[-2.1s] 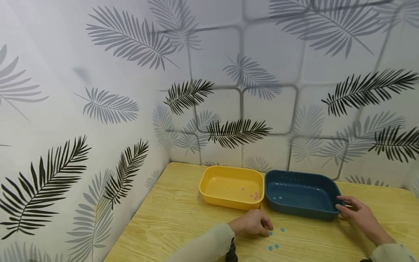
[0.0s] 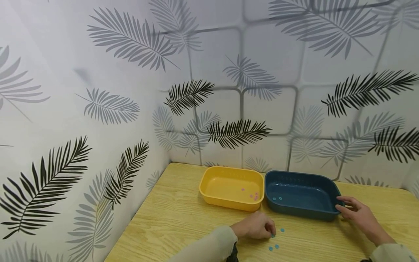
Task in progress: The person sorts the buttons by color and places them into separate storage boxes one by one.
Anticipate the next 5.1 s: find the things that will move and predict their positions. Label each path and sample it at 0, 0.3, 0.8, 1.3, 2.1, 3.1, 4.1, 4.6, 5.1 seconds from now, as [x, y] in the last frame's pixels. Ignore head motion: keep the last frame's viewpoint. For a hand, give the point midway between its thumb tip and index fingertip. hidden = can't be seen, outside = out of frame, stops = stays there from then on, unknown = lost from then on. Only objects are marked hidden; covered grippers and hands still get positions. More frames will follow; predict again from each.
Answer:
small blue button: [273, 236] [274, 236] [276, 224] [276, 199] [278, 188] [271, 196] stops
left hand: [268, 228] [269, 228] [272, 216] [272, 193] [274, 182] [270, 181] [268, 229] [270, 241] [269, 240]

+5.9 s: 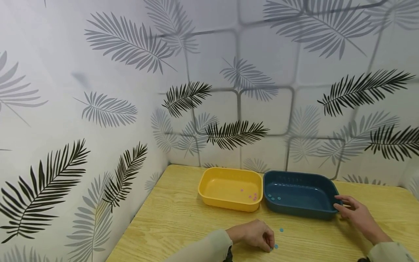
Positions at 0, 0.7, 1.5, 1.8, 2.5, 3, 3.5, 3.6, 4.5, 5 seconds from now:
small blue button: [272, 250] [272, 241] [277, 214] [276, 202] [275, 189] [276, 187] hidden hidden hidden hidden
left hand: [267, 239] [268, 231] [273, 208] [273, 195] [272, 184] [273, 182] [273, 181] [273, 181] [276, 212] [274, 234]

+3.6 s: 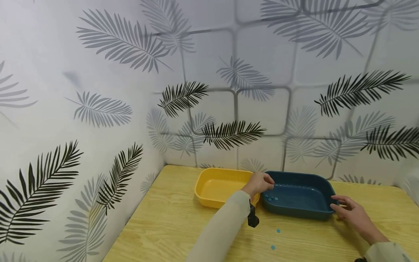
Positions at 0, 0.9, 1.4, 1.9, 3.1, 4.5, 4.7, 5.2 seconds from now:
small blue button: [273, 247] [273, 247] [273, 247] [273, 247] [274, 249] [276, 216] [275, 210] [275, 198]
left hand: [270, 181] [273, 212] [271, 234] [269, 239] [269, 239] [273, 210] [272, 203] [271, 192]

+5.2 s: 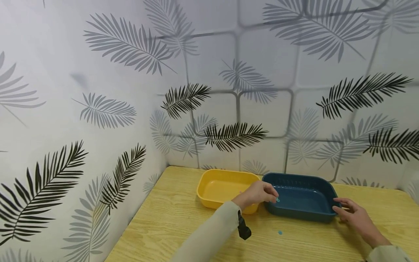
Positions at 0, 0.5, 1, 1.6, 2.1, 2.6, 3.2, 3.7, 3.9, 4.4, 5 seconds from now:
left hand: [273, 194] [274, 188] [280, 190] [280, 192] [278, 210] [277, 223] stops

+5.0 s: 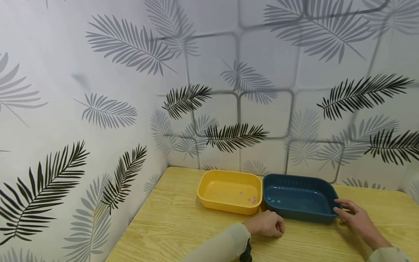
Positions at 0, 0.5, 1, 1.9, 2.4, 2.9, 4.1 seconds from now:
small blue button: [282, 234] [284, 236] [285, 232] [280, 198] [281, 191] hidden [292, 207]
left hand: [277, 226] [277, 226] [280, 224] [276, 193] [277, 186] [285, 190] [285, 191]

